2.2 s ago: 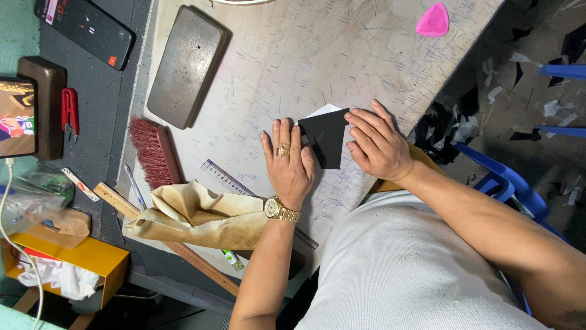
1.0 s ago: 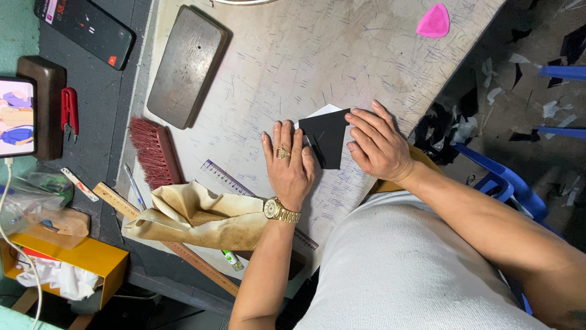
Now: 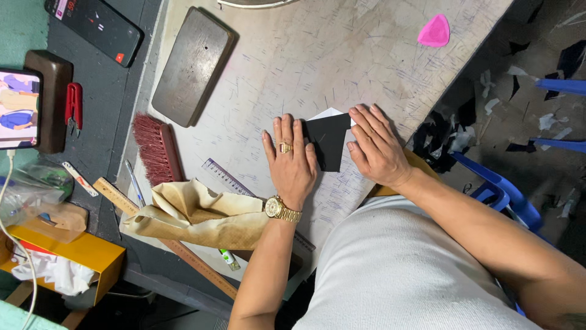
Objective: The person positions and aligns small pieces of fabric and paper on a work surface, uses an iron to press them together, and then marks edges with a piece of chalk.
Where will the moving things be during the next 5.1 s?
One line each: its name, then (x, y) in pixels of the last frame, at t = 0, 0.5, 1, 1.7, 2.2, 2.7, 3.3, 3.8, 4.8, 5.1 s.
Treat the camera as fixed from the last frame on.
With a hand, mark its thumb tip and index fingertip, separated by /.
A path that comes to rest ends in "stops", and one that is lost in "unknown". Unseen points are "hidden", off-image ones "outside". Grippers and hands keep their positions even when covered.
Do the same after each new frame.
left hand: (309, 143)/(298, 119) (310, 143)/(297, 118) (308, 142)/(295, 119) (306, 143)/(295, 120) (307, 143)/(298, 120) (307, 143)/(299, 120) (304, 147)/(301, 131) stops
right hand: (348, 141)/(349, 126) (346, 135)/(347, 119) (347, 134)/(348, 119) (347, 132)/(348, 119) (350, 128)/(349, 118) (350, 125)/(349, 117) (353, 140)/(354, 136) (352, 140)/(353, 136) (352, 140)/(353, 135) (349, 145)/(349, 140)

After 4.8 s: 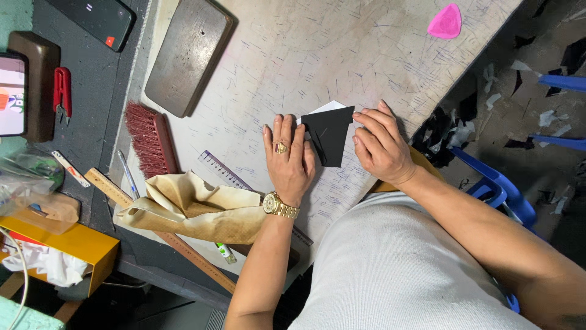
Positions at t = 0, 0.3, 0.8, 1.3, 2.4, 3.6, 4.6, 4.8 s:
left hand: (305, 142)/(303, 124) (308, 141)/(305, 123) (309, 139)/(306, 122) (308, 138)/(306, 121) (325, 145)/(323, 130) (329, 140)/(322, 119) (313, 146)/(307, 123) (310, 147)/(304, 125)
right hand: (354, 135)/(354, 129) (350, 140)/(350, 135) (346, 138)/(346, 130) (345, 136)/(344, 128) (361, 134)/(359, 132) (365, 129)/(363, 124) (365, 129)/(365, 129) (364, 136)/(365, 135)

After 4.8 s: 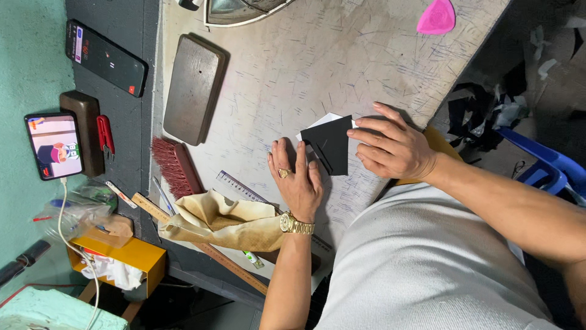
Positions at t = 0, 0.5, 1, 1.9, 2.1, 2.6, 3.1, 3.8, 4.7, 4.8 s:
right hand: (355, 151)/(358, 149) (354, 153)/(359, 151) (354, 153)/(358, 151) (355, 150)/(359, 146) (355, 149)/(356, 144) (351, 146)/(350, 135) stops

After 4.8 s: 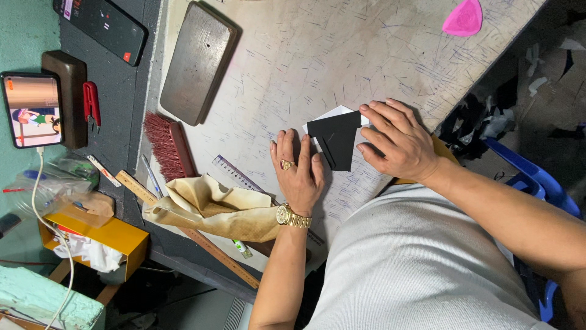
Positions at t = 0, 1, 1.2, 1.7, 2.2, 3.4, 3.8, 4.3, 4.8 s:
right hand: (359, 141)/(361, 129) (359, 141)/(360, 129) (360, 142)/(363, 130) (356, 151)/(360, 143) (356, 149)/(359, 142) (359, 150)/(362, 143) (360, 150)/(362, 143) (359, 149)/(361, 138) (359, 147)/(359, 134)

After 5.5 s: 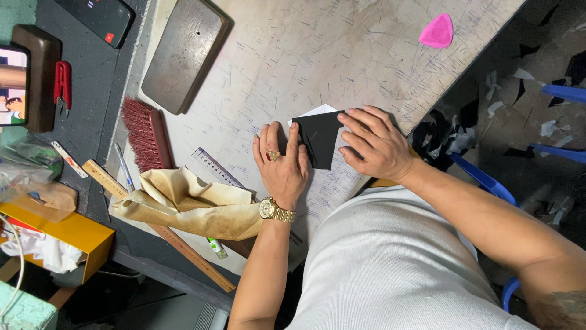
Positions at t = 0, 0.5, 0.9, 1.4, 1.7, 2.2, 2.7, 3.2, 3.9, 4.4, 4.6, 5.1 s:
pink triangular tailor's chalk: (438, 32) (438, 32) (438, 32) (438, 32) (438, 32) (430, 36) (439, 21) (444, 26) (313, 101) (304, 109) (302, 111) (338, 104)
left hand: (302, 144)/(297, 124) (300, 145)/(290, 125) (298, 143)/(288, 125) (300, 145)/(296, 127) (299, 145)/(293, 125) (278, 162)/(267, 153) (319, 135)/(307, 133) (325, 119)/(314, 123) (321, 123)/(312, 124) stops
right hand: (340, 146)/(341, 134) (342, 145)/(345, 135) (342, 148)/(345, 138) (340, 145)/(343, 134) (340, 146)/(343, 135) (420, 53)/(430, 26) (438, 46)/(432, 3) (433, 51)/(441, 35) (313, 107)/(312, 106) (304, 115)/(305, 114) (303, 117)/(303, 117) (337, 109)/(337, 110)

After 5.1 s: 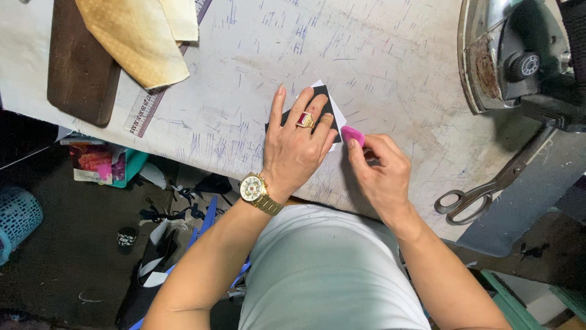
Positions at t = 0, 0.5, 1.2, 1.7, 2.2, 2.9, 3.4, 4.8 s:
pink triangular tailor's chalk: (353, 137) (350, 139) (389, 151) (396, 160) (405, 172) (394, 157) outside outside
black fabric piece: (309, 118) (309, 118) (309, 118) (272, 117) (279, 124) stops
white fabric piece: (336, 115) (336, 115) (336, 115) (336, 115) (365, 167) (530, 228) outside outside
left hand: (335, 125)/(328, 114) (336, 126)/(330, 116) (337, 142)/(330, 126) (327, 164)/(324, 135) (347, 162)/(354, 161) (396, 163)/(384, 153) outside/(493, 305) outside
right hand: (352, 140)/(352, 141) (350, 142)/(348, 144) (408, 155)/(419, 150) (371, 117)/(370, 110) (370, 171)/(373, 146) (501, 222)/(505, 227) outside outside

